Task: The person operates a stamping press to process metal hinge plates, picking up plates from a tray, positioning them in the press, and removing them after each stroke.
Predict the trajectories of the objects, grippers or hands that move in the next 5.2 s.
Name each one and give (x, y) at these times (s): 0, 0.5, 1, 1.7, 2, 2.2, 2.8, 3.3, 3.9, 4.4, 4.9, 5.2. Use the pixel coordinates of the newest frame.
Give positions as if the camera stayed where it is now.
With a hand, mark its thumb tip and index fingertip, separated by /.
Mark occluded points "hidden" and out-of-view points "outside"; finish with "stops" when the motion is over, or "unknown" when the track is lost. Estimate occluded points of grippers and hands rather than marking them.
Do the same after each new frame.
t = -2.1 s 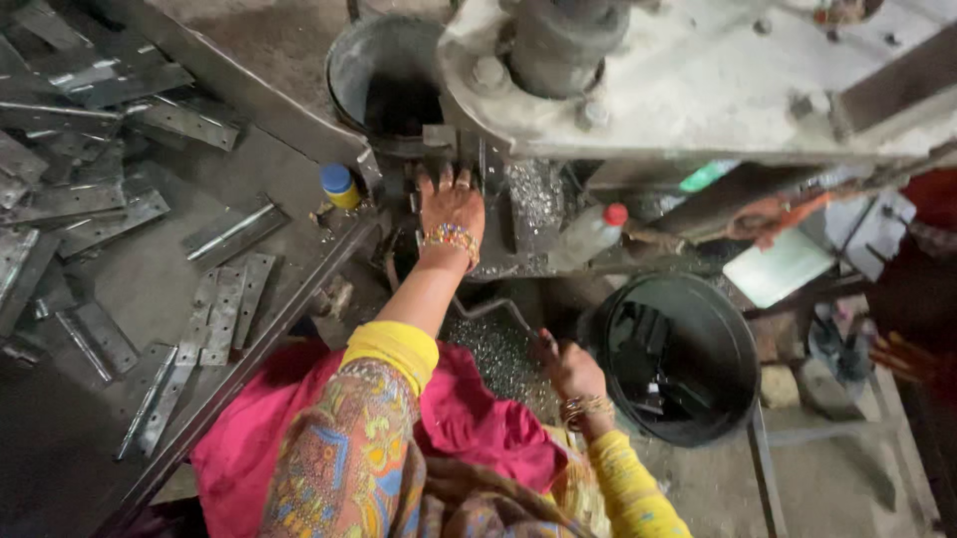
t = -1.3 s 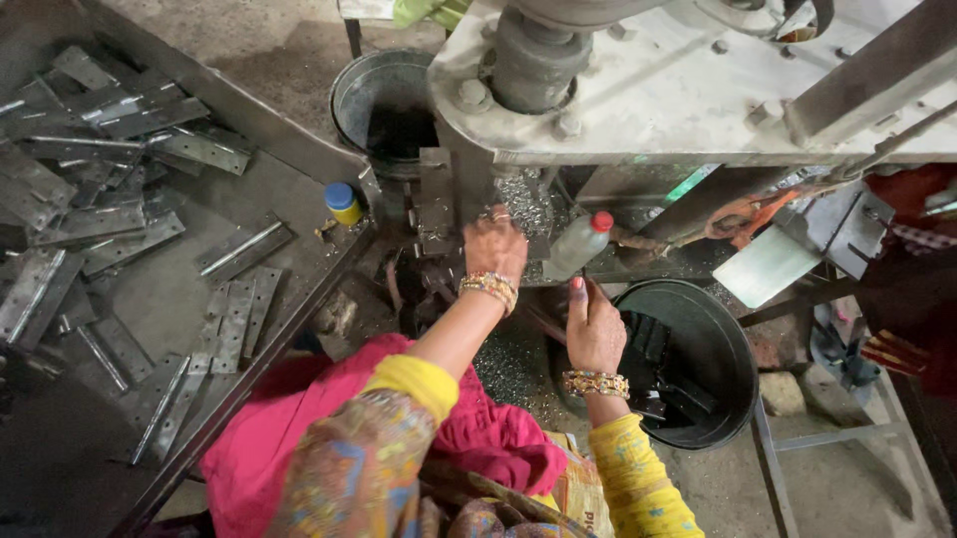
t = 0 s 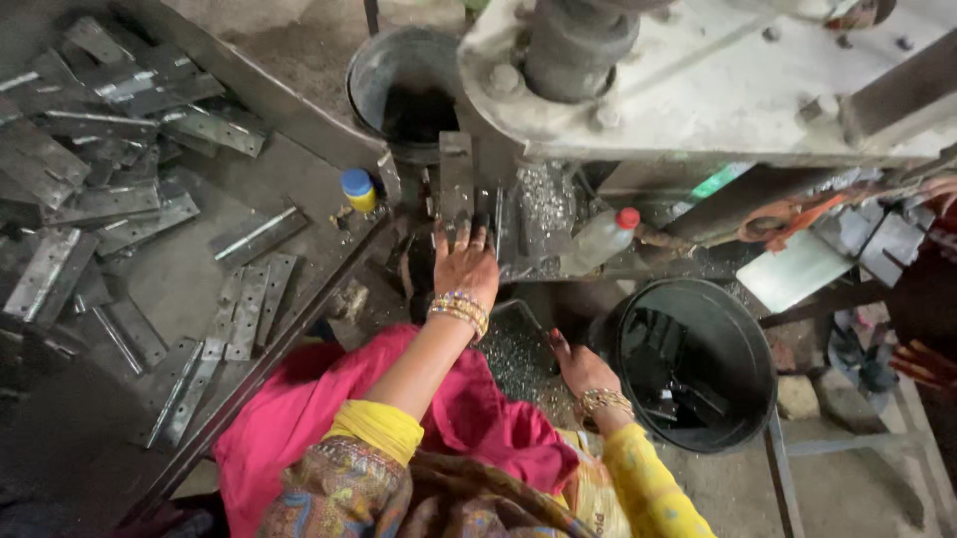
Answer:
bent metal press lever: (531, 317) (530, 314) (534, 309) (527, 319) (534, 315) (548, 323) (559, 311) (560, 315) (550, 301) (534, 292) (529, 300) (537, 316)
steel hinge: (492, 218) (490, 205) (493, 190) (486, 175) (497, 179) stops
steel hinge: (235, 312) (235, 312) (235, 312) (235, 312) (235, 312) (235, 312) (258, 315) (267, 306) (463, 255) (497, 237) (491, 233) (495, 223)
left hand: (490, 255)/(492, 239) (493, 248)/(491, 237) (496, 231)/(494, 215) (485, 204)/(481, 177) (471, 233)/(471, 203) (312, 295)/(282, 268) (279, 335)/(265, 304) (261, 334)/(254, 307) (434, 248)/(428, 218) (493, 267)/(494, 253) (491, 257)/(486, 244) (491, 252)/(485, 234)
right hand: (558, 335)/(574, 359) (557, 332)/(573, 350) (557, 322)/(577, 350) (558, 338)/(580, 353) (572, 346)/(583, 353) (593, 303)/(598, 297) (586, 281)/(596, 279) (585, 286)/(598, 283) (569, 280)/(588, 285) (552, 296)/(574, 300) (563, 334)/(574, 330) (552, 338)/(575, 361)

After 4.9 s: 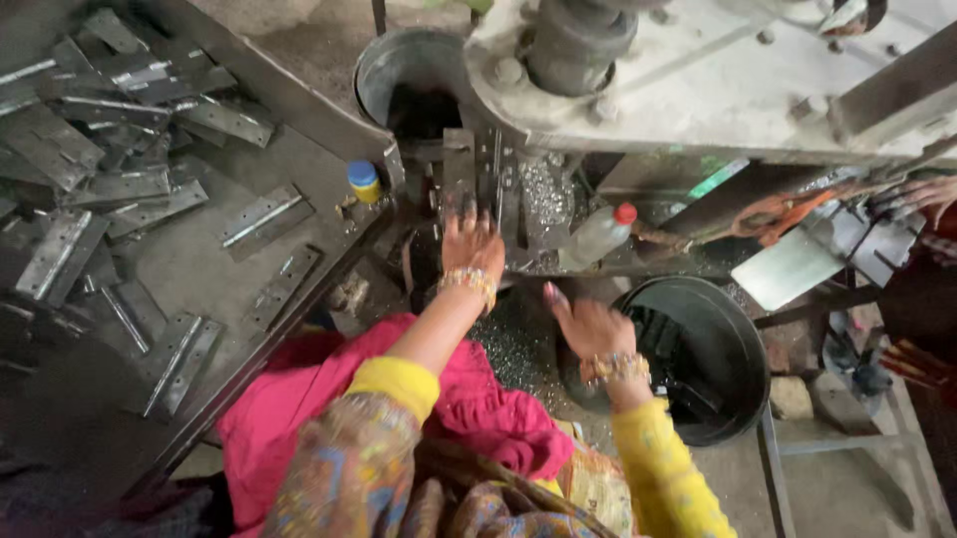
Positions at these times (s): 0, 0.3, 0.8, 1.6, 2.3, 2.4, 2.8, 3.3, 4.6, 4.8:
bent metal press lever: (531, 288) (538, 304) (530, 302) (542, 304) (531, 298) (530, 294) (533, 307) (581, 324) (545, 292) (540, 294)
steel hinge: (496, 218) (501, 209) (496, 193) (504, 183) (503, 178) (500, 176) (500, 172) (527, 231) (499, 229) (496, 222)
left hand: (495, 245)/(490, 232) (495, 239)/(490, 223) (495, 238)/(491, 224) (504, 221)/(498, 219) (492, 216)/(489, 213) (491, 205)/(485, 200) (494, 194)/(492, 180) (528, 262)/(538, 247) (497, 264)/(495, 252) (496, 258)/(495, 243)
right hand: (564, 322)/(574, 319) (553, 325)/(575, 349) (556, 318)/(573, 348) (563, 306)/(581, 338) (552, 321)/(569, 333) (559, 308)/(581, 334) (566, 323)/(576, 339) (645, 279)/(632, 282) (562, 281)/(585, 301) (561, 282)/(582, 307)

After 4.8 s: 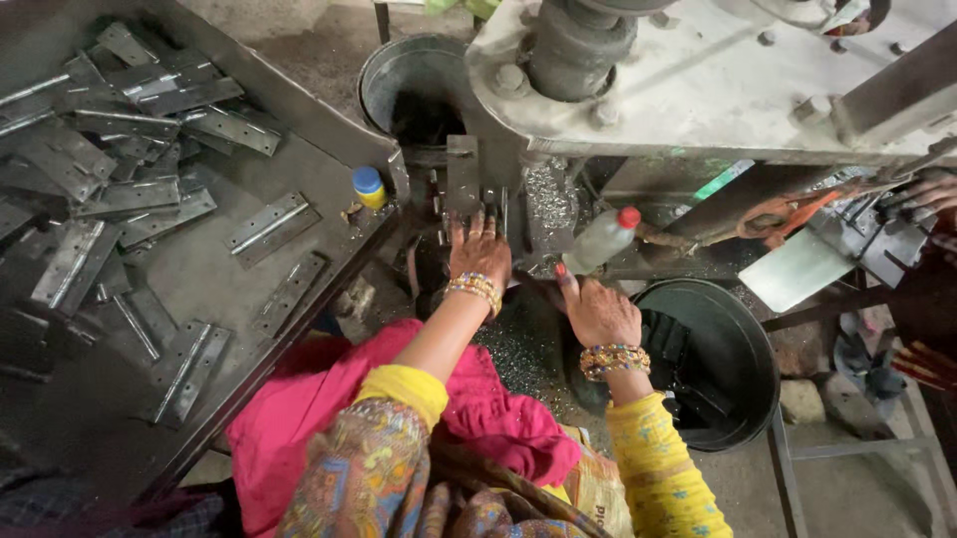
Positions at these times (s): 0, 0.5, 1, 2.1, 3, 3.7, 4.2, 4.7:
bent metal press lever: (544, 288) (543, 296) (544, 303) (564, 323) (569, 303) (556, 306) (589, 313) (589, 313)
steel hinge: (499, 217) (501, 207) (497, 195) (506, 171) stops
steel hinge: (292, 293) (292, 293) (292, 293) (292, 293) (293, 260) (376, 271) (483, 332) (475, 331)
left hand: (499, 253)/(498, 238) (496, 244)/(493, 234) (499, 235)/(495, 228) (434, 255)/(428, 218) (291, 281)/(289, 267) (379, 283)/(367, 261) (487, 337)/(474, 322) (454, 326)/(458, 302)
right hand: (565, 277)/(586, 301) (563, 323)/(576, 328) (566, 303)/(581, 330) (593, 306)/(605, 301) (596, 268)/(610, 272) (565, 288)/(583, 279) (491, 361)/(494, 312) (517, 348)/(515, 302)

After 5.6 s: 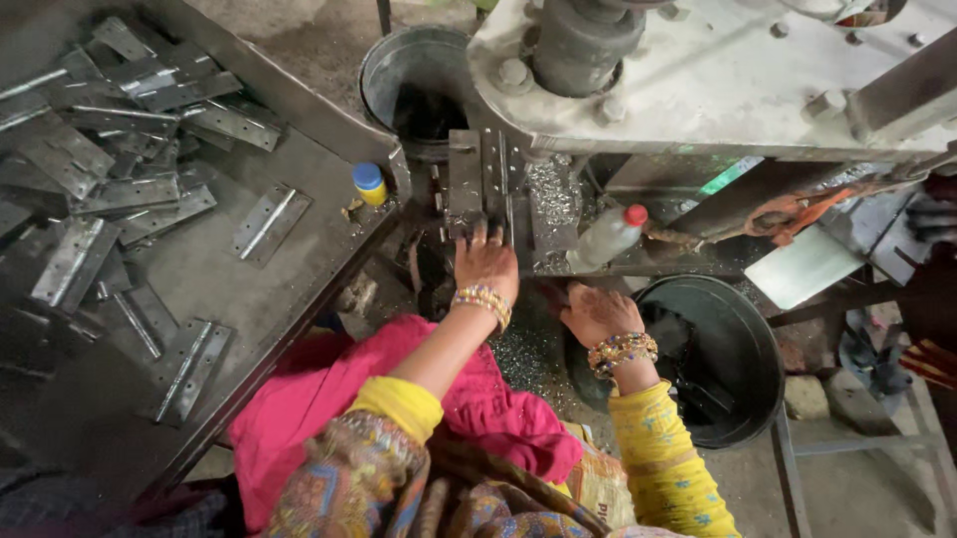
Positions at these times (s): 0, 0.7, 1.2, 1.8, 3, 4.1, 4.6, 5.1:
bent metal press lever: (550, 296) (548, 300) (548, 295) (532, 299) (573, 320) (574, 298) (570, 299) (549, 306)
steel hinge: (505, 223) (507, 208) (503, 189) (494, 176) (514, 186) (508, 225) (506, 221) (502, 210)
left hand: (506, 262)/(505, 243) (505, 238)/(506, 219) (502, 223)/(497, 207) (503, 216)/(504, 201) (505, 227)/(504, 202) (523, 269)/(513, 248) (515, 258)/(507, 244) (502, 249)/(499, 225)
right hand: (564, 313)/(579, 305) (562, 329)/(585, 335) (576, 322)/(569, 300) (560, 325)/(573, 320) (594, 293)/(609, 300) (601, 260)/(609, 270) (587, 256)/(604, 274) (566, 316)/(591, 343)

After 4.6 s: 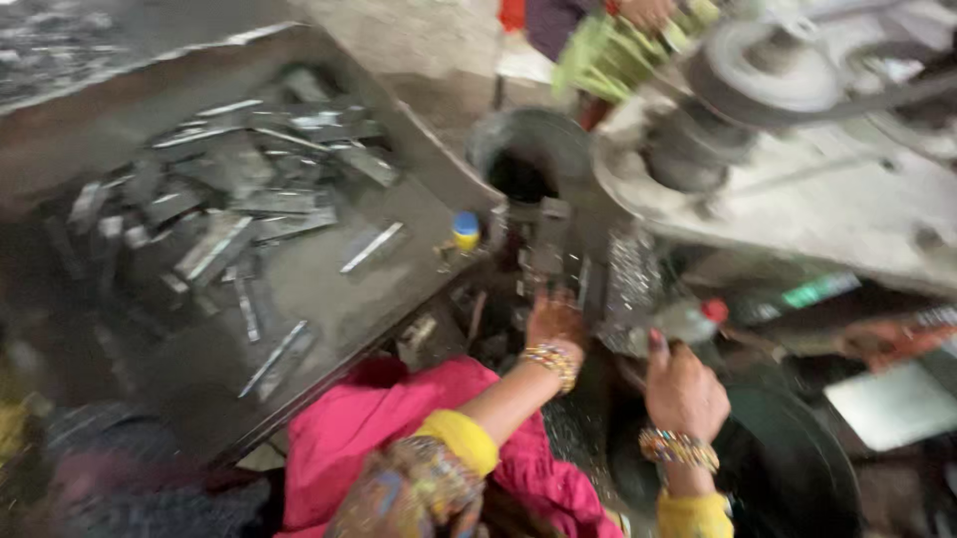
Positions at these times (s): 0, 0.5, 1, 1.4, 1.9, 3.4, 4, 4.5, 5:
bent metal press lever: (631, 372) (603, 376) (588, 375) (602, 360) (602, 366) (641, 380) (637, 380) (630, 369) (631, 368)
steel hinge: (582, 285) (583, 275) (582, 255) (585, 243) (583, 231) (606, 240) stops
steel hinge: (372, 247) (372, 247) (372, 247) (372, 247) (372, 247) (382, 273) (379, 298) (386, 278) (594, 296)
left hand: (579, 322)/(573, 307) (569, 311)/(569, 288) (576, 290)/(569, 269) (579, 279)/(570, 267) (575, 257)/(566, 250) (372, 292)/(367, 290) (361, 300)/(344, 285) (373, 296)/(361, 271) (593, 346)/(594, 327)
right hand: (656, 334)/(668, 356) (620, 389)/(640, 423) (614, 405)/(627, 432) (625, 374)/(642, 408) (625, 399)/(638, 398) (678, 356)/(687, 360) (669, 357)/(681, 362) (664, 346)/(678, 359) (653, 342)/(667, 363)

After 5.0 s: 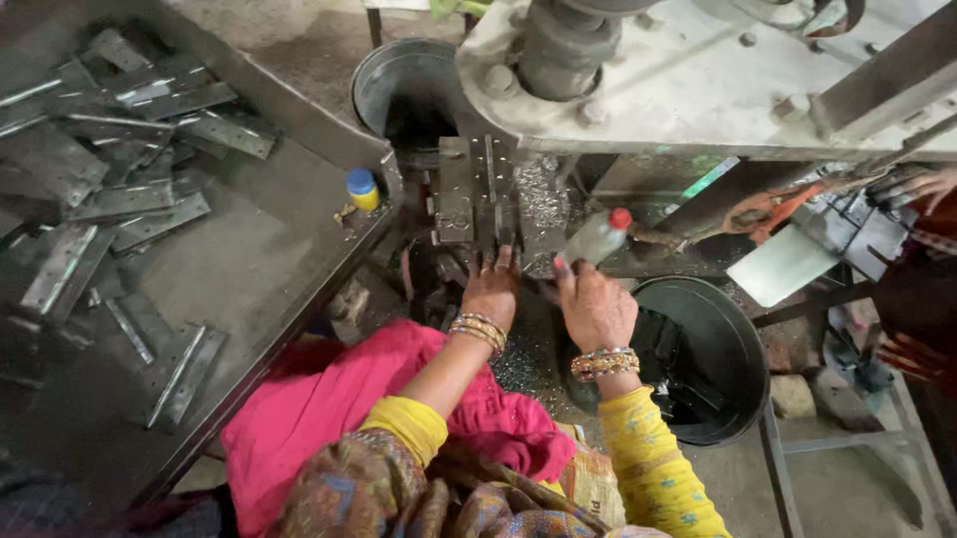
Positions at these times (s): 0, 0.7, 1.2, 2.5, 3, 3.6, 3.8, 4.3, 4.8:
bent metal press lever: (544, 291) (532, 303) (525, 280) (526, 310) (565, 319) (550, 298) (548, 300) (533, 298) (525, 303)
steel hinge: (498, 229) (492, 211) (492, 197) (491, 171) (514, 211) (487, 214) (491, 206) (479, 196) (481, 197)
left hand: (510, 278)/(509, 259) (492, 253)/(487, 238) (491, 237)/(484, 221) (479, 215)/(479, 193) (530, 239)/(535, 225) (498, 240)/(488, 230) stops
right hand: (558, 263)/(577, 279) (556, 325)/(572, 343) (562, 305)/(564, 296) (556, 326)/(567, 346) (628, 276)/(602, 278) (576, 259)/(585, 274) (572, 302)/(589, 323) (551, 307)/(574, 330) (545, 328)/(569, 351)

